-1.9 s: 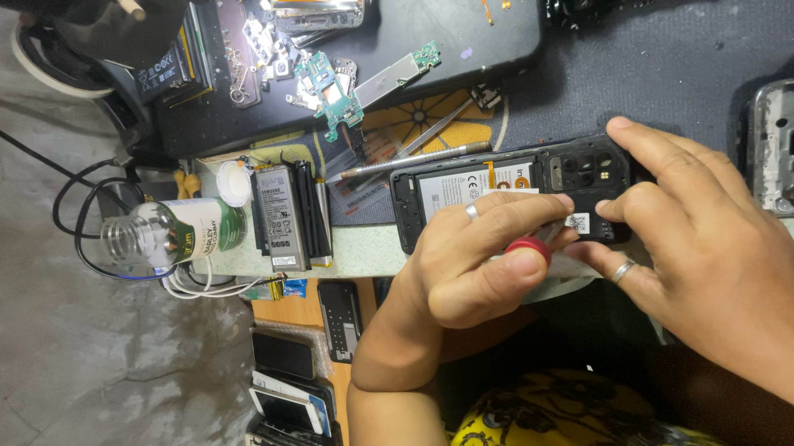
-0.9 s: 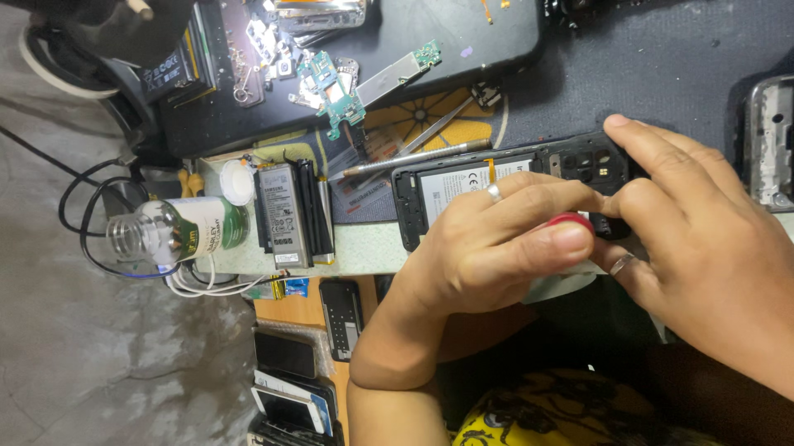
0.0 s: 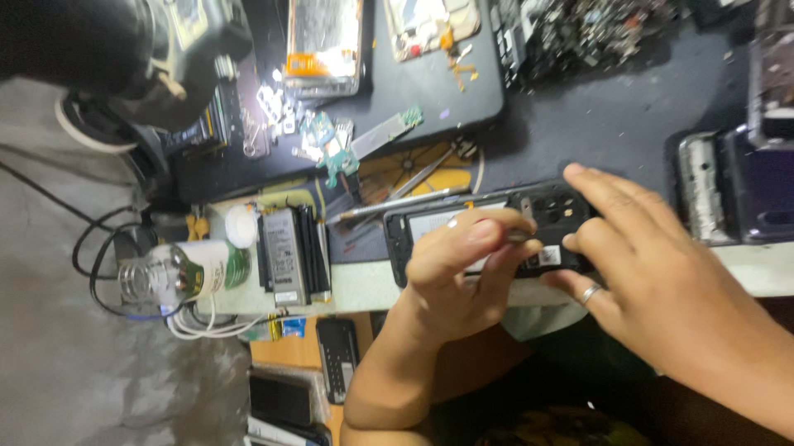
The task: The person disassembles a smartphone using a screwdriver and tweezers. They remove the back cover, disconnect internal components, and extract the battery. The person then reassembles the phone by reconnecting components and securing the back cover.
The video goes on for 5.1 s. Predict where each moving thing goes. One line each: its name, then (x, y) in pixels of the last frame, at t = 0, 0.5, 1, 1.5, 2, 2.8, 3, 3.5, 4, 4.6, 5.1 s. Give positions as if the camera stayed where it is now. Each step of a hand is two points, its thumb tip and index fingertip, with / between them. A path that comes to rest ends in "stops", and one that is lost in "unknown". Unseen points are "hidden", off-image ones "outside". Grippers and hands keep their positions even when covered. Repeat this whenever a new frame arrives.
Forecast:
red-capped precision screwdriver: (511, 234) (526, 246) (552, 290) (546, 287) (539, 282) (566, 314) (568, 316) (557, 249) (548, 235) (540, 253) (547, 237)
left hand: (525, 239)/(484, 222) (531, 251)/(519, 250) (573, 286)/(548, 305) (567, 286)/(553, 296) (555, 278)/(543, 290) (571, 265)/(573, 358) (584, 285)/(575, 352) (534, 247)/(562, 240) (549, 248)/(561, 242) (554, 258)/(562, 251) (543, 252)/(546, 239)
right hand: (567, 284)/(588, 248) (569, 290)/(594, 253) (582, 286)/(598, 247) (580, 285)/(587, 247) (578, 281)/(596, 247) (584, 281)/(591, 243) (588, 281)/(593, 246) (575, 279)/(587, 242) (571, 278)/(585, 244) (581, 281)/(575, 229) (564, 280)/(587, 243)

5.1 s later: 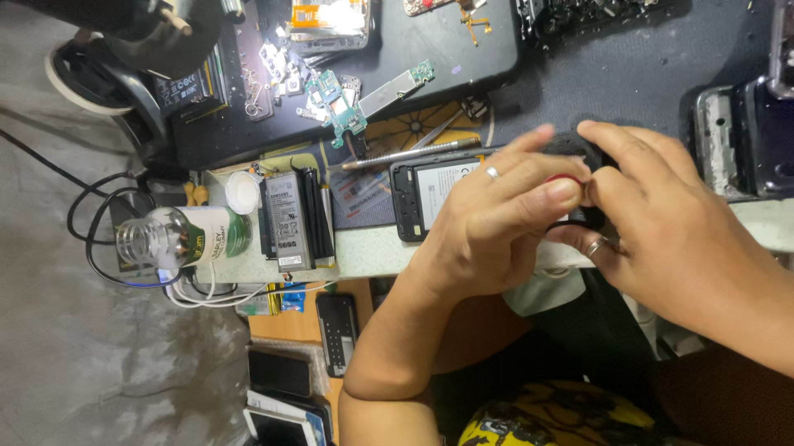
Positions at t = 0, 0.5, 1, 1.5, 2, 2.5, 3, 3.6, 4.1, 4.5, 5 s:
red-capped precision screwdriver: (567, 183) (562, 178) (566, 173) (548, 185) (574, 181) (577, 188) (567, 190) (546, 179) (503, 159) (471, 170) (482, 179)
left hand: (560, 204)/(570, 179) (558, 201)/(568, 180) (574, 197)/(565, 172) (556, 198)/(548, 179) (574, 192)/(571, 181) (577, 202)/(578, 188) (598, 219)/(588, 192) (573, 198)/(547, 176) (529, 168)/(464, 143) (496, 181)/(430, 154) (529, 191)/(450, 162)
right hand: (577, 239)/(604, 198) (570, 236)/(588, 184) (574, 236)/(589, 182) (572, 233)/(608, 191) (577, 235)/(610, 193) (579, 237)/(613, 194) (593, 241)/(604, 195) (581, 240)/(606, 194) (571, 236)/(604, 190) (567, 232)/(595, 182) (556, 234)/(593, 151)

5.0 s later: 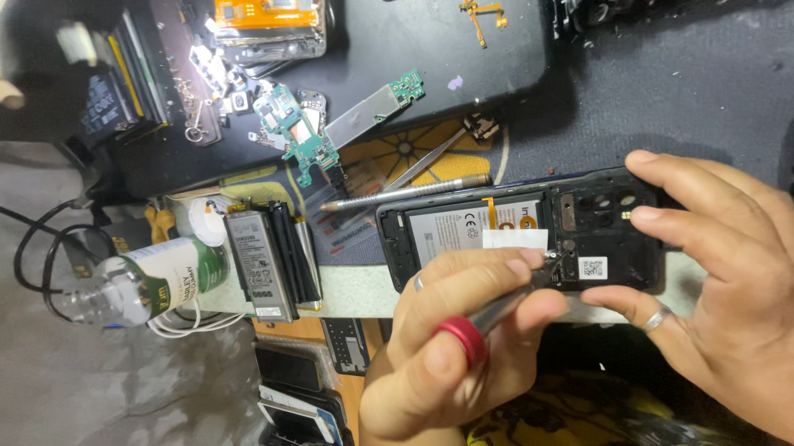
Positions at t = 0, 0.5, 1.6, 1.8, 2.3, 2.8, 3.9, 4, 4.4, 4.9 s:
opened black smartphone: (521, 235) (522, 234) (526, 234) (523, 233) (527, 231) (527, 231) (539, 231) (543, 229) (536, 235) (538, 237)
red-capped precision screwdriver: (499, 310) (521, 312) (496, 284) (482, 306) (540, 340) (551, 345) (586, 372) (575, 337) (565, 327) (600, 341)
left hand: (565, 294)/(450, 334) (587, 293)/(479, 334) (527, 280)/(449, 274) (531, 283)/(490, 280) (587, 292)/(529, 354) (586, 289)/(561, 359) (616, 304)/(623, 341) (609, 313)/(617, 367) (611, 299)/(566, 358) (628, 317)/(642, 408)
right hand: (589, 286)/(654, 205) (583, 291)/(655, 201) (589, 288)/(648, 205) (591, 287)/(649, 204) (589, 289)/(646, 201) (589, 289)/(641, 204) (620, 297)/(653, 207) (620, 301)/(655, 204) stops

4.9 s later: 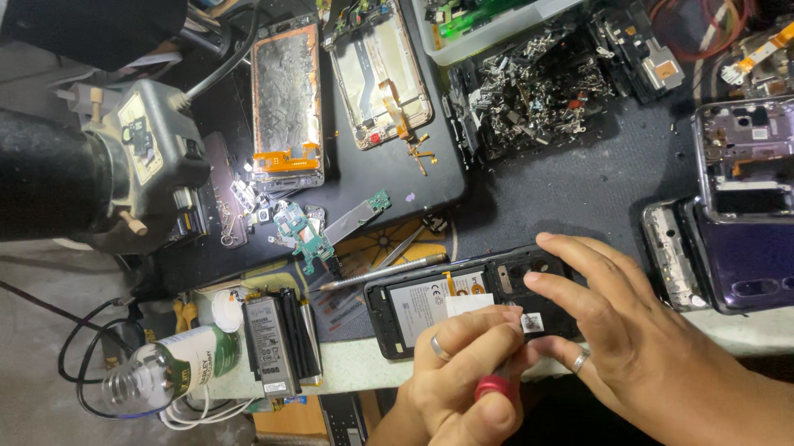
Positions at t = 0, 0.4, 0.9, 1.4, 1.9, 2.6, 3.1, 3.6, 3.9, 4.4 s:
red-capped precision screwdriver: (504, 368) (496, 361) (492, 362) (500, 362) (511, 365) (515, 381) (523, 359) (497, 343) (494, 336) (503, 328)
left hand: (533, 355)/(513, 398) (532, 356)/(501, 381) (535, 340)/(504, 369) (520, 391)/(489, 391) (528, 393)/(512, 389) (524, 406)/(531, 332) (537, 357)/(516, 374) (519, 347)/(501, 361) (514, 331)/(512, 351) (516, 335)/(519, 336)
right hand: (552, 355)/(535, 279) (548, 352)/(531, 277) (547, 354)/(529, 277) (560, 355)/(531, 280) (554, 367)/(525, 280) (512, 383)/(520, 346) (522, 387)/(503, 325) (509, 351)/(490, 325) (510, 333)/(472, 305) (512, 341)/(489, 310)

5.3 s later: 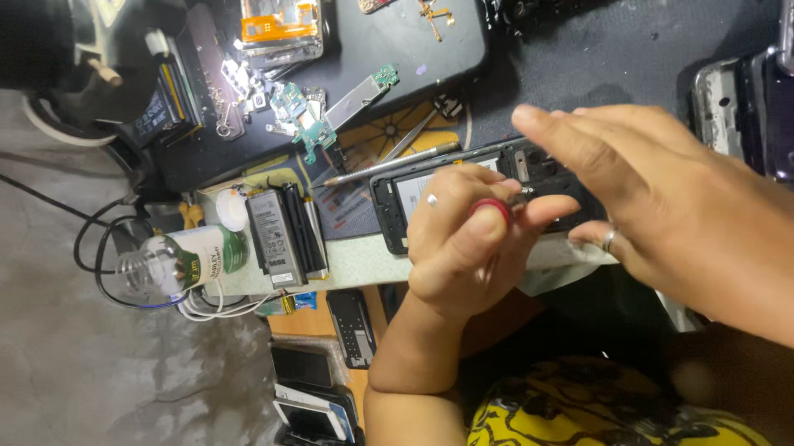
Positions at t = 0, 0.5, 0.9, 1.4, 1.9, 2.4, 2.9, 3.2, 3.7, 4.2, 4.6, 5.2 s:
red-capped precision screwdriver: (504, 204) (512, 206) (494, 206) (428, 209) (445, 224) (409, 224) (440, 287) (448, 274) (474, 263) (479, 265) (486, 278) (490, 272)
left hand: (561, 211)/(502, 221) (552, 200)/(504, 208) (547, 210)/(460, 207) (470, 201)/(374, 205) (492, 210)/(394, 245) (449, 218)/(350, 222) (468, 283)/(403, 297) (476, 272)/(426, 276) (473, 268)/(462, 264) (477, 273)/(470, 267) (486, 292)/(476, 281) (476, 299)/(483, 277)
right hand: (572, 238)/(526, 114) (574, 231)/(541, 94) (568, 238)/(539, 98) (577, 240)/(544, 105) (575, 237)/(548, 118) (583, 241)/(538, 138) (585, 235)/(539, 142) (589, 231)/(536, 144) (591, 231)/(538, 144) (585, 230)/(546, 144) (579, 228)/(542, 140) (596, 226)/(539, 142)

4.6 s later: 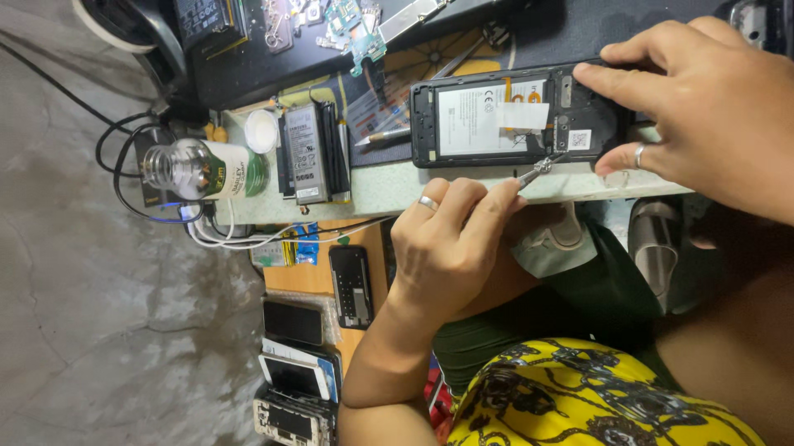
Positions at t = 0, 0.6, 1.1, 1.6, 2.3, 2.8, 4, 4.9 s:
opened black smartphone: (521, 115) (518, 121) (524, 119) (520, 122) (525, 119) (524, 122) (528, 120) (560, 83)
red-capped precision screwdriver: (521, 182) (526, 174) (530, 197) (506, 135) (513, 96) (507, 96) (508, 101) (453, 108)
left hand: (518, 200)/(512, 181) (509, 203)/(519, 179) (532, 214)/(520, 193) (493, 162)/(493, 136) (502, 111)/(500, 87) (499, 107)/(496, 91) (499, 112)/(500, 91) (466, 82)/(453, 50)
right hand: (606, 166)/(584, 70) (621, 168)/(579, 76) (624, 168)/(590, 74) (628, 169)/(600, 51) (623, 174)/(607, 48) (624, 166)/(592, 53) (624, 168)/(602, 45) (674, 73)/(653, 7)

